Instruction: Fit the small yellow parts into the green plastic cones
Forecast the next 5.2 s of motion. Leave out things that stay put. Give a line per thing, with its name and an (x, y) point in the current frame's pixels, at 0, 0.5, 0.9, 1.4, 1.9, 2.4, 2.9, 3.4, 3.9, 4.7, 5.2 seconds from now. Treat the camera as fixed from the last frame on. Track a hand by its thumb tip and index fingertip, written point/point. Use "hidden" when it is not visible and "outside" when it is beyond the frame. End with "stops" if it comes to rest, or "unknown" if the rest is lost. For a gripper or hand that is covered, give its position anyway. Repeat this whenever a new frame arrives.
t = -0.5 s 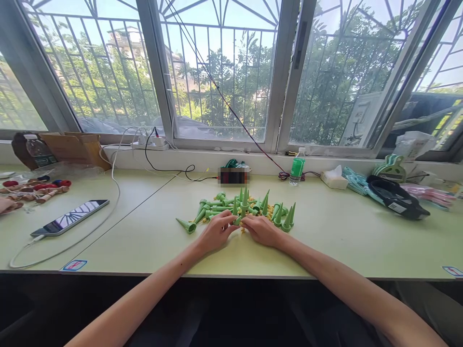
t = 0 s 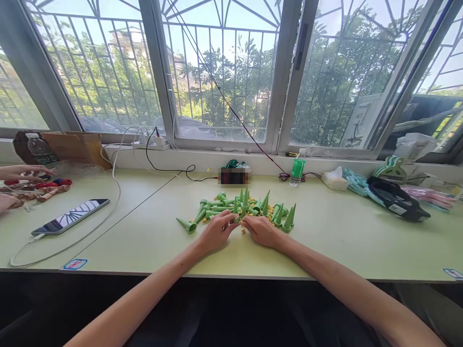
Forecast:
left hand: (238, 222)/(239, 223) (237, 219)/(229, 226) (237, 222)/(229, 227) (239, 226)/(233, 232) (238, 225)/(230, 230) (238, 227)/(240, 227) (237, 223)/(230, 228) (237, 224)/(229, 229) (238, 225)/(233, 231) (236, 220)/(237, 221) (237, 215)/(230, 224)
right hand: (243, 224)/(245, 229) (242, 224)/(239, 217) (243, 225)/(239, 219) (243, 223)/(246, 229) (243, 220)/(243, 225) (243, 221)/(242, 224) (242, 222)/(239, 217) (243, 224)/(239, 220) (242, 224)/(239, 221) (242, 222)/(241, 223) (242, 223)/(238, 217)

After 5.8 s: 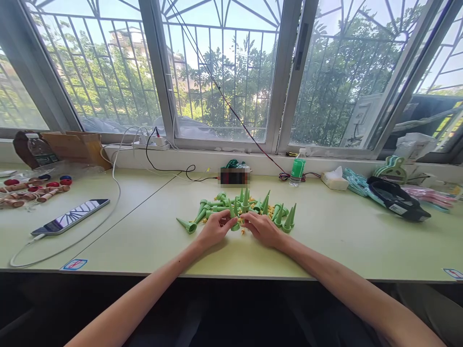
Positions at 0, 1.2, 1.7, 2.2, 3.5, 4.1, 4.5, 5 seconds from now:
left hand: (238, 219)/(230, 226) (238, 226)/(236, 229) (238, 225)/(231, 230) (239, 227)/(240, 228) (237, 224)/(230, 230) (238, 225)/(230, 231) (239, 225)/(240, 224) (236, 220)/(234, 222)
right hand: (243, 224)/(239, 220) (243, 222)/(248, 229) (243, 222)/(243, 227) (244, 222)/(243, 224) (242, 225)/(239, 222) (242, 224)/(242, 226) (244, 222)/(248, 230) (242, 224)/(240, 221)

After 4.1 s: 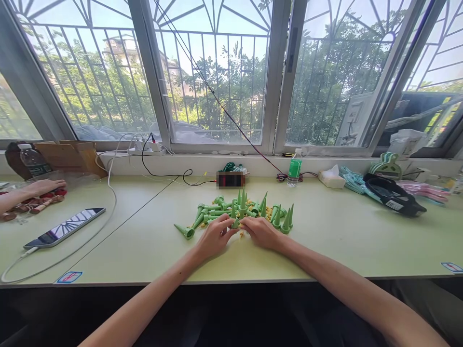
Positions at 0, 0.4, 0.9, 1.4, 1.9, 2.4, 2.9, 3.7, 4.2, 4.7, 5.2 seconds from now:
left hand: (237, 228)/(230, 234) (237, 228)/(239, 228) (235, 223)/(233, 226) (235, 224)/(228, 230) (235, 223)/(230, 229) (235, 224)/(233, 227) (237, 225)/(236, 227) (238, 227)/(231, 232) (239, 230)/(236, 234) (238, 231)/(240, 231) (237, 230)/(235, 234)

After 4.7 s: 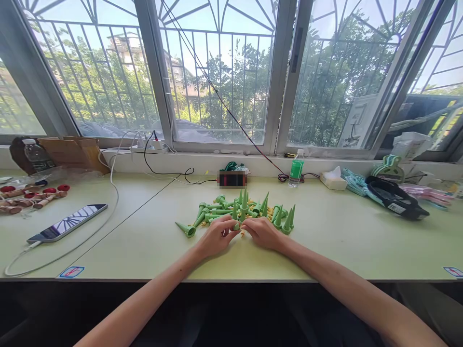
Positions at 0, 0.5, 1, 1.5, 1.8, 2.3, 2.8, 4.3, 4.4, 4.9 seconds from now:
left hand: (239, 231)/(241, 230) (238, 229)/(236, 233) (237, 225)/(232, 231) (237, 228)/(229, 233) (237, 228)/(232, 233) (238, 229)/(233, 234) (236, 226)/(230, 231) (238, 228)/(242, 226) (238, 227)/(240, 226) (238, 222)/(233, 228)
right hand: (242, 227)/(246, 233) (243, 225)/(247, 233) (242, 226)/(238, 221) (243, 227)/(239, 224) (242, 227)/(238, 224) (243, 226)/(239, 223) (242, 225)/(238, 220) (244, 224)/(247, 232) (243, 224)/(247, 232) (242, 227)/(238, 219)

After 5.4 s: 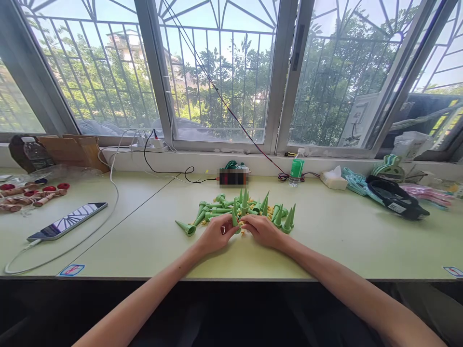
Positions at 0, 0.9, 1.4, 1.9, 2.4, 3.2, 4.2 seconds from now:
left hand: (239, 227)/(234, 231) (238, 226)/(237, 230) (238, 228)/(241, 228) (236, 223)/(234, 227) (236, 225)/(230, 231) (236, 226)/(230, 231) (236, 223)/(240, 219)
right hand: (242, 225)/(240, 224) (243, 221)/(249, 229) (243, 220)/(250, 232) (243, 222)/(239, 215) (242, 224)/(239, 220) (242, 224)/(241, 225) (243, 222)/(245, 227)

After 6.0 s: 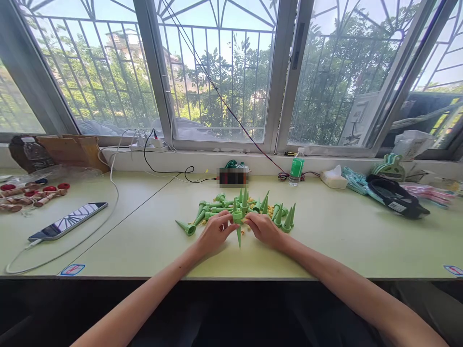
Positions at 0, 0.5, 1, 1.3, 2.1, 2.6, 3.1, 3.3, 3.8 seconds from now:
green plastic cone: (238, 224) (238, 218) (239, 214) (236, 220) (237, 219) (238, 221) (238, 216) (237, 222) (237, 226)
left hand: (238, 224)/(233, 228) (237, 223)/(240, 218) (235, 217)/(231, 226) (231, 213)/(232, 234) (239, 226)/(233, 232) (237, 226)/(240, 225) (231, 214)/(232, 231) (234, 216)/(231, 236) (237, 222)/(227, 232)

